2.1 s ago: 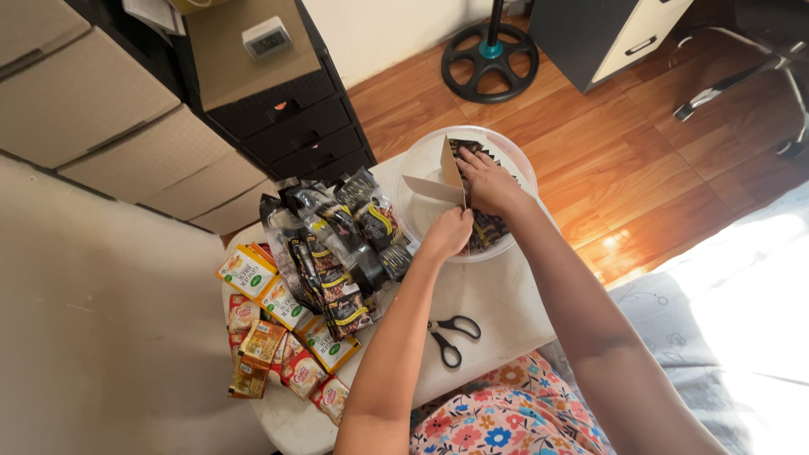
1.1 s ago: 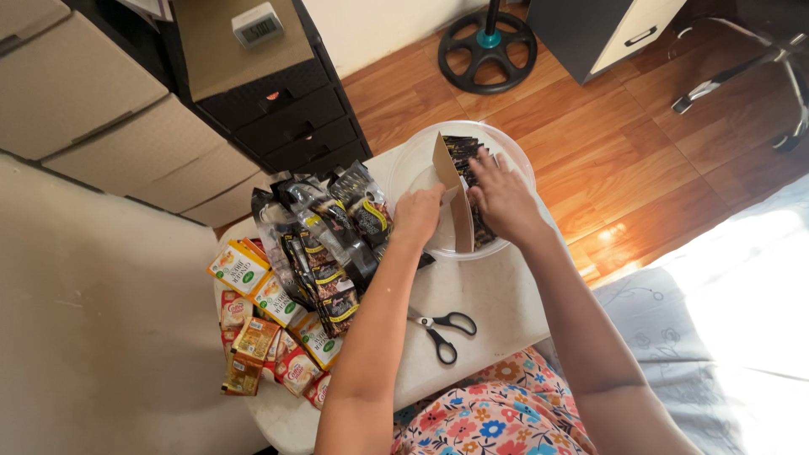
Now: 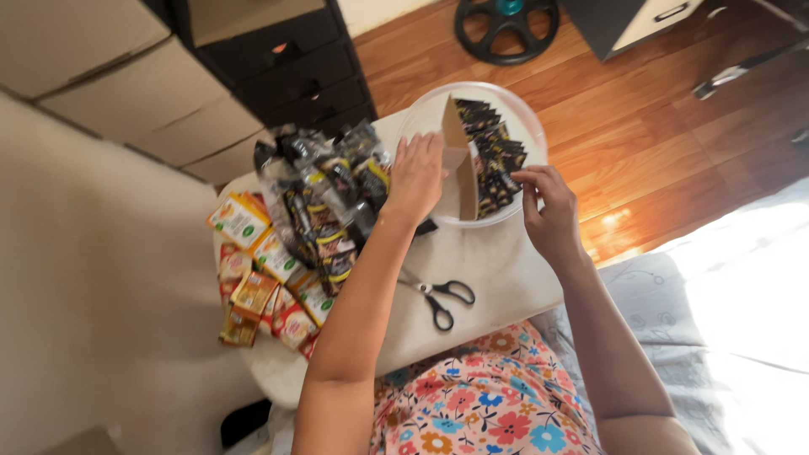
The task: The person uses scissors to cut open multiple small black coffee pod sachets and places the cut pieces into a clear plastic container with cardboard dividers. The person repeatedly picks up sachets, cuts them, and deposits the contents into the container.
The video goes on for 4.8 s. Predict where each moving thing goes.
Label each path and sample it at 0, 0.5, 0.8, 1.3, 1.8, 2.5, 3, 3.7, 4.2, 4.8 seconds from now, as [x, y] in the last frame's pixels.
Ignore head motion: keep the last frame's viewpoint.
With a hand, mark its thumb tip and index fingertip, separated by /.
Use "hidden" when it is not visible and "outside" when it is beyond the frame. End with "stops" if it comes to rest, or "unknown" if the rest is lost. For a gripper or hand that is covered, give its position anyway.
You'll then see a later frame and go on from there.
black-handled scissors: [434, 294] [399, 295] [426, 284] [430, 270] [415, 273] [430, 274] [430, 274] [437, 273] [448, 277] [431, 293]
cardboard divider: [458, 157] [380, 201] stops
strip of black coffee sachets: [330, 240] [330, 240] [330, 240] [330, 240] [321, 247] [365, 264] [374, 275] [376, 271] [382, 272] [391, 264]
left hand: [444, 170]/[439, 132] [347, 287]/[344, 280] [344, 294]/[312, 283] [333, 274]/[299, 254] [273, 287]/[235, 277] [361, 328]/[323, 274] [354, 273]/[351, 266] [367, 289]/[363, 271] [379, 287]/[372, 262] [384, 285]/[380, 251]
right hand: [525, 183]/[515, 175] [409, 326]/[405, 293] [437, 300]/[437, 285] [442, 284]/[439, 265] [425, 282]/[418, 261] [369, 271]/[374, 265] [425, 304]/[434, 270] [454, 287]/[438, 257] [460, 277]/[450, 267] [451, 298]/[426, 279]

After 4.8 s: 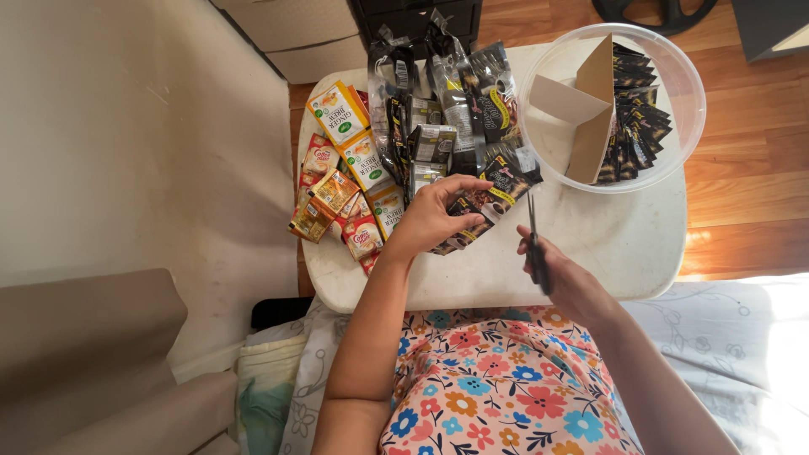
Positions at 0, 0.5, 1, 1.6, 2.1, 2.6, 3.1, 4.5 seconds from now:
black-handled scissors: [535, 245] [520, 263] [518, 265] [517, 265] [511, 262] [507, 263] [539, 251] [534, 237]
strip of black coffee sachets: [480, 206] [486, 211] [493, 218] [493, 219] [492, 226] [489, 231] [490, 237] [482, 195]
left hand: [483, 223]/[491, 186] [490, 237]/[504, 197] [497, 241]/[517, 207] [498, 243]/[518, 209] [494, 250]/[517, 219] [495, 253]/[522, 217] [490, 260]/[511, 222] [492, 220]/[494, 199]
right hand: [545, 258]/[518, 232] [519, 299]/[503, 265] [520, 298]/[500, 265] [514, 297]/[499, 266] [508, 293]/[494, 262] [505, 293]/[490, 269] [527, 277]/[516, 248] [513, 264]/[513, 237]

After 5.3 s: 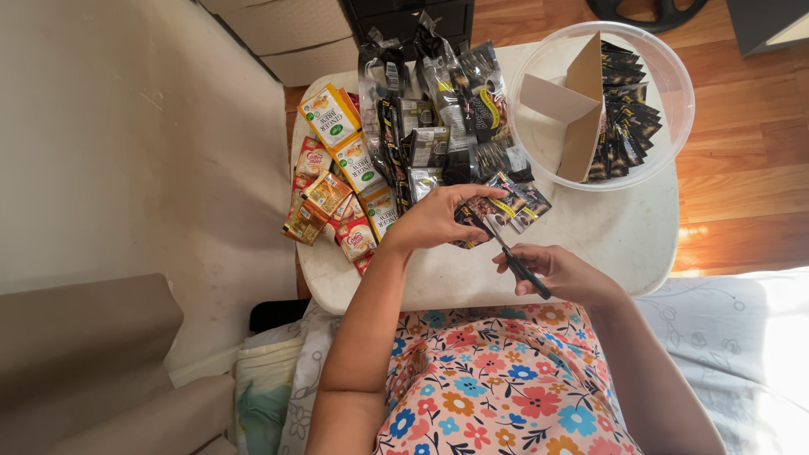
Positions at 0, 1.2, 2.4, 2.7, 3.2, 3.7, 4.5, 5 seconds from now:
black-handled scissors: [512, 259] [505, 257] [536, 237] [534, 241] [530, 220] [527, 219] [515, 256] [510, 257]
strip of black coffee sachets: [478, 211] [475, 222] [461, 230] [439, 195] [490, 199] [481, 203] [468, 202] [472, 214]
left hand: [486, 242]/[506, 196] [485, 251]/[509, 208] [480, 237]/[485, 215] [456, 181]/[448, 179] [495, 211]/[495, 179] [476, 227]/[487, 179] [469, 222]/[481, 176] [476, 230]/[496, 188]
right hand: [514, 295]/[498, 267] [504, 293]/[490, 267] [514, 256]/[518, 233] [516, 252]/[531, 229] [496, 230]/[512, 204] [496, 230]/[513, 213] [516, 291]/[502, 251] [509, 284]/[496, 269]

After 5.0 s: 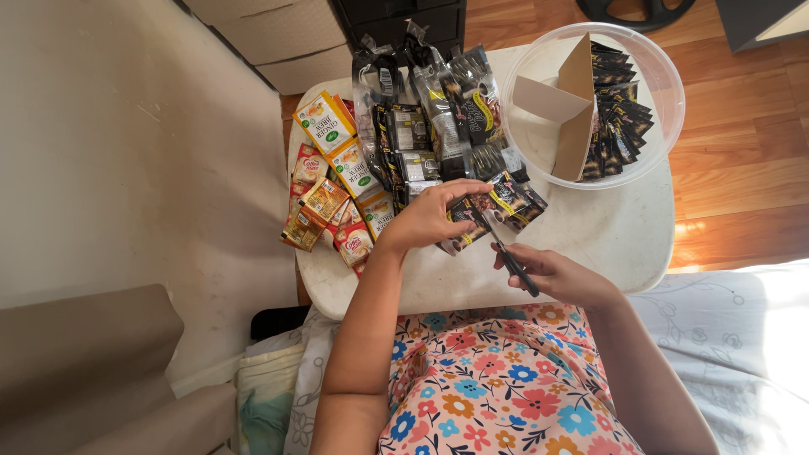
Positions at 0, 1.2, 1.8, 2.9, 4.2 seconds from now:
black-handled scissors: [507, 257] [504, 254] [499, 252] [523, 246] [506, 260]
strip of black coffee sachets: [468, 215] [464, 217] [461, 226] [445, 210] [469, 207]
left hand: [472, 231]/[490, 189] [470, 232]/[490, 190] [474, 241]/[497, 197] [460, 198]/[450, 187] [470, 241]/[495, 187]
right hand: [506, 284]/[494, 269] [504, 277]/[487, 253] [500, 279]/[485, 257] [513, 259]/[518, 233] [507, 286]/[488, 247]

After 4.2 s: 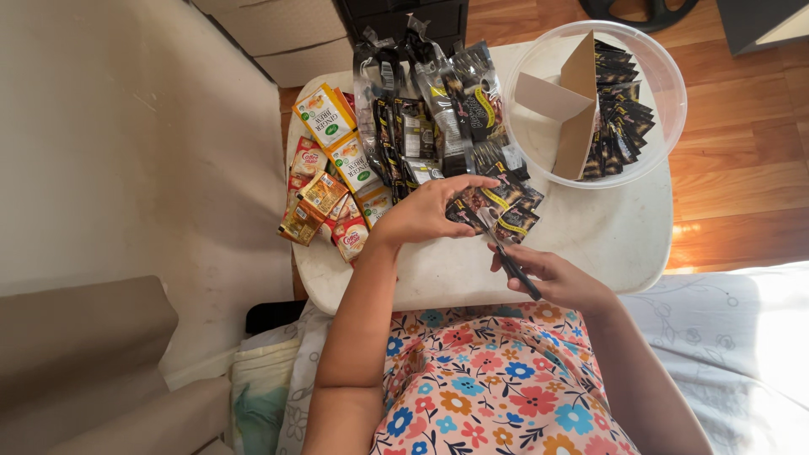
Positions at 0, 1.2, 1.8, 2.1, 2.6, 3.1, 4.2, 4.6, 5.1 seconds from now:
black-handled scissors: [506, 259] [494, 257] [497, 257] [500, 259] [528, 251] [525, 237] [500, 247] [497, 244] [554, 248]
strip of black coffee sachets: [470, 205] [467, 221] [462, 222] [465, 220] [458, 198] [454, 190] [409, 167] [389, 147] [457, 186]
left hand: [471, 239]/[497, 186] [473, 256]/[504, 205] [469, 260]/[502, 195] [467, 256]/[498, 178] [467, 219]/[481, 174] [462, 202]/[472, 174] [397, 133]/[387, 122] [387, 141]/[372, 112] [469, 192]/[482, 163]
right hand: [507, 285]/[488, 246] [493, 286]/[476, 259] [497, 283]/[481, 266] [502, 288]/[483, 260] [528, 270]/[523, 239] [539, 257]/[530, 230] [490, 262]/[494, 228] [488, 257]/[494, 226] [541, 265]/[544, 232]

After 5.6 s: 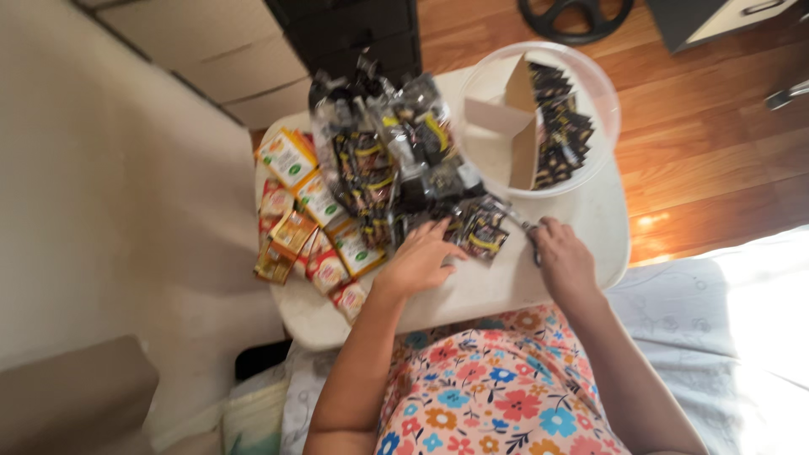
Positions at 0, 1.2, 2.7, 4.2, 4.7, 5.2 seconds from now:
black-handled scissors: [530, 233] [542, 216] stops
cardboard divider: [512, 121] [501, 102] [448, 97] [275, 160] stops
bunch of black coffee sachets: [559, 126] [559, 126] [559, 126] [521, 114] [534, 111] [529, 103]
left hand: [451, 268]/[467, 254] [486, 122]/[494, 114] [430, 96]/[434, 91] [512, 115]/[526, 59] [501, 94]/[498, 87] [490, 129]/[485, 106]
right hand: [537, 245]/[535, 231] [529, 125]/[534, 100] [468, 149]/[487, 114] [512, 159]/[518, 124] [556, 96]/[562, 77] [532, 160]/[518, 117]

